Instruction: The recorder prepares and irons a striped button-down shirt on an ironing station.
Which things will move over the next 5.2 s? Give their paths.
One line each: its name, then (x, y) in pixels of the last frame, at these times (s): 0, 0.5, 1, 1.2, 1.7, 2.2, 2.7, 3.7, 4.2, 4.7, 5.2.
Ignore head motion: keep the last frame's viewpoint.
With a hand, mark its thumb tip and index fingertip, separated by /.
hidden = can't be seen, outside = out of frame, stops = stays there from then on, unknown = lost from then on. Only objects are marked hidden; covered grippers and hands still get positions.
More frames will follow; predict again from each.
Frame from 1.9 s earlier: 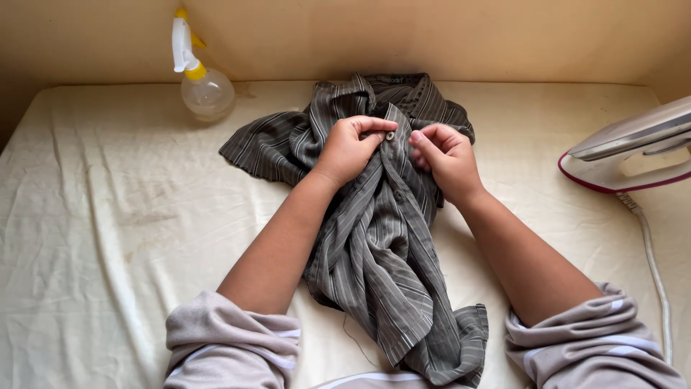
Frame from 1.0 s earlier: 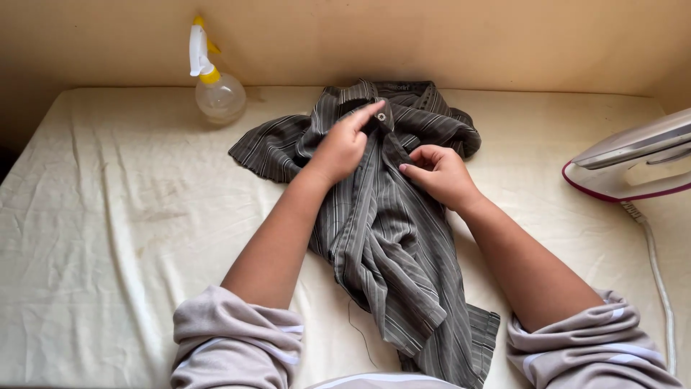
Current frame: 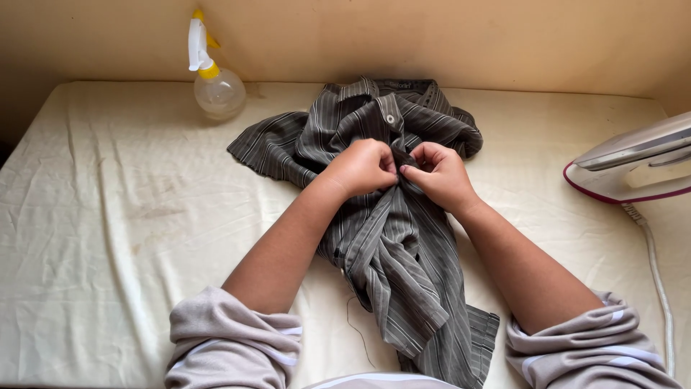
gray striped button-down shirt: (385, 211) (385, 207) (384, 209) (384, 209) (384, 210) (385, 211) (386, 208) (370, 184) (381, 181) stops
left hand: (392, 179)/(388, 176) (389, 164)/(393, 160) (387, 161)/(389, 157) (387, 164)/(389, 160) (390, 168)/(389, 162) (393, 165)/(388, 161) (398, 156)/(391, 142) (367, 151)/(383, 105) (368, 161)/(378, 104) (355, 161)/(373, 103) (337, 163)/(373, 100)
right hand: (406, 172)/(408, 166) (407, 167)/(407, 161) (413, 159)/(407, 157) (418, 164)/(407, 159) (404, 175)/(402, 161) (400, 173)/(402, 160) (411, 154)/(409, 150) (376, 195)/(376, 181) (424, 195)/(424, 186) (434, 185)/(430, 156) (475, 210)/(450, 189)

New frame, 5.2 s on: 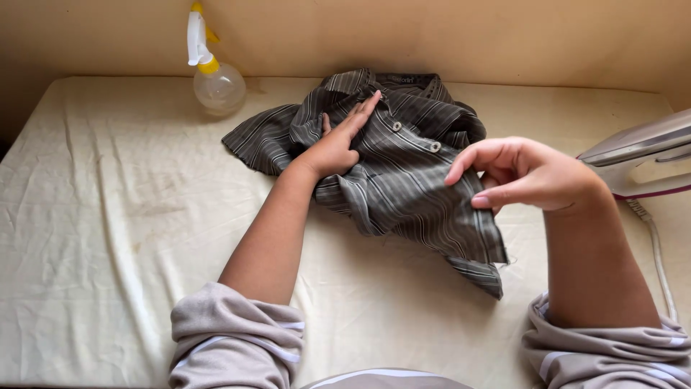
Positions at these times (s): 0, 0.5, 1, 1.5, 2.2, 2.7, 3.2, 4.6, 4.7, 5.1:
gray striped button-down shirt: (389, 173) (385, 182) (387, 181) (388, 192) (386, 194) stops
left hand: (340, 158)/(377, 95) (363, 131)/(379, 100) (370, 145)/(382, 117) (391, 153)/(386, 155) (396, 168)/(391, 161) (405, 160)/(404, 155) (399, 160)/(400, 152) (399, 161)/(396, 155) (400, 157)/(397, 149) (410, 169)/(392, 174)
right hand: (480, 204)/(455, 184) (432, 177)/(429, 160) (491, 200)/(494, 168) (411, 184)/(411, 162) (416, 164)/(414, 158) (417, 162)/(415, 153) (415, 163)/(415, 154) (416, 161)/(416, 154) (419, 158)/(419, 153) (429, 208)/(440, 197)

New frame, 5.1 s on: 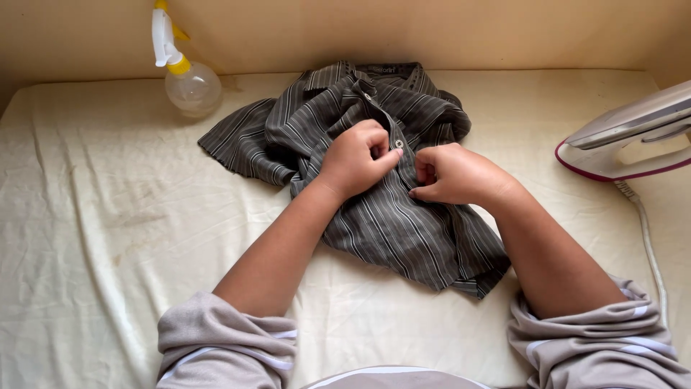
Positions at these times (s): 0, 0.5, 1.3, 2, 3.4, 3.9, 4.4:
gray striped button-down shirt: (378, 186) (375, 178) (374, 178) (374, 176) (374, 176) (370, 173) (359, 180)
left hand: (396, 156)/(378, 162) (406, 197)/(399, 197) (409, 194)/(406, 188) (413, 183)/(415, 175) (414, 169)/(410, 167) (407, 185)/(406, 177) (427, 336)/(424, 326)
right hand: (417, 195)/(428, 184) (422, 206)/(429, 193) (427, 173)/(434, 171) (432, 164)/(426, 162) (428, 173)/(423, 162) (425, 162)/(424, 153) (433, 142)/(442, 146)

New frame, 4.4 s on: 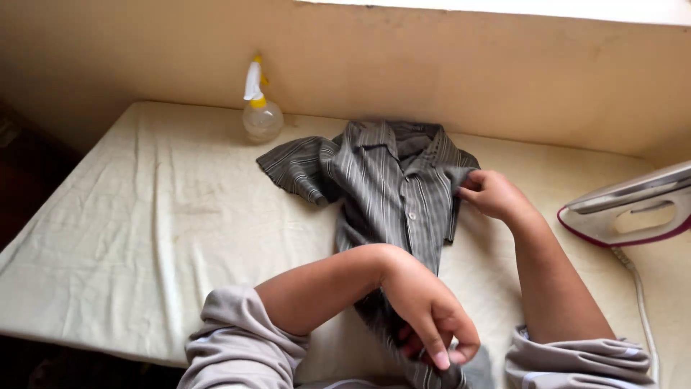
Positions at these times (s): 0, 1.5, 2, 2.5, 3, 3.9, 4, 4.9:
gray striped button-down shirt: (391, 216) (408, 242) (403, 222) (402, 221) (390, 249) (400, 256) stops
clear spray bottle with white and yellow trigger: (260, 108) (260, 108) (253, 112) (257, 108) (361, 210) (499, 252) (520, 249) (500, 344)
left hand: (441, 366)/(439, 358) (275, 185)/(262, 170) (263, 177)/(253, 173) (257, 174)/(247, 172) (246, 169)/(238, 167) (254, 175)/(244, 174) stops
right hand: (462, 193)/(470, 199) (389, 140)/(401, 107) (244, 118)/(275, 81) (249, 93)/(259, 80) (331, 188)/(338, 181) (479, 208)/(483, 203) (497, 201)/(490, 206) (467, 309)/(456, 310)

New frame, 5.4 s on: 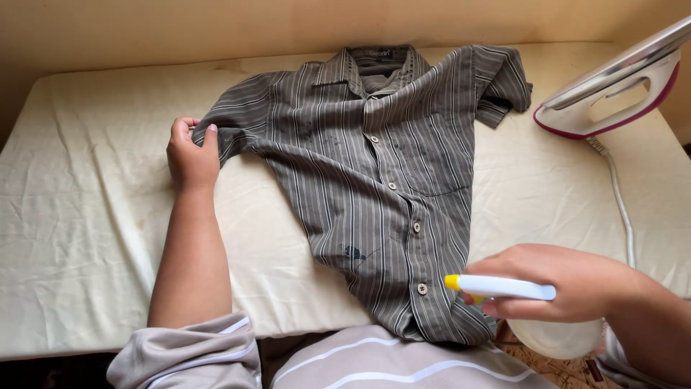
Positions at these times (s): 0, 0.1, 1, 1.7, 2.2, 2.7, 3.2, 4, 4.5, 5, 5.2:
gray striped button-down shirt: (383, 182) (384, 181) (374, 182) (387, 183) (384, 177) (389, 176) (407, 155) (330, 160) (377, 130) (354, 138) (357, 134)
clear spray bottle with white and yellow trigger: (534, 313) (556, 324) (446, 228) (449, 154) (508, 113) (478, 175) (444, 214) (610, 195) (559, 100) (490, 176) (484, 183)
left hand: (210, 129)/(200, 127) (211, 129)/(202, 128) (209, 129)/(199, 129) (213, 130)/(202, 129) (220, 123)/(209, 124) (326, 169)/(293, 168) (360, 133)/(387, 151) (315, 92)/(317, 72) (252, 79)/(240, 51) (270, 164)/(234, 120) (275, 177)/(229, 118)
right hand: (493, 315)/(471, 298) (515, 325)/(482, 299) (403, 212)/(408, 218) (413, 135)/(410, 121) (483, 78)/(489, 79) (434, 142)/(421, 141) (389, 224)/(372, 199) (655, 203)/(542, 214) (571, 39)/(519, 35) (442, 175)/(461, 174) (436, 180)/(467, 180)

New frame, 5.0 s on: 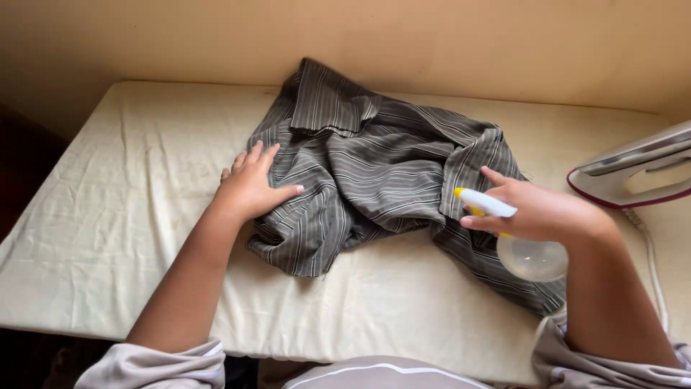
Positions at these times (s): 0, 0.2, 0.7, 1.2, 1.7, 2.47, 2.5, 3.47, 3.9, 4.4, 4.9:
gray striped button-down shirt: (383, 178) (387, 175) (391, 175) (383, 175) (392, 172) (394, 176) (393, 176) (390, 177) (388, 176) (387, 177) (399, 176)
clear spray bottle with white and yellow trigger: (518, 238) (512, 243) (576, 137) (403, 179) (362, 188) (477, 191) (482, 194) (587, 216) (610, 237) (575, 239) (547, 230)
left hand: (300, 191)/(273, 146) (302, 205)/(269, 144) (283, 189)/(253, 202) (257, 186)/(241, 203) (257, 180)/(243, 199) (259, 180)/(245, 200) (260, 180)/(245, 200) (260, 179)/(253, 194) (257, 179)/(253, 190) (258, 180)/(253, 192) (274, 206)/(280, 208)
right hand: (468, 227)/(487, 228) (461, 230)/(493, 234) (561, 87)/(574, 87) (378, 161)/(372, 152) (334, 168)/(326, 160) (448, 159)/(447, 160) (452, 160)/(450, 161) (574, 181)/(566, 181) (584, 198)/(575, 207) (551, 201)/(539, 212) (533, 193)/(523, 196)

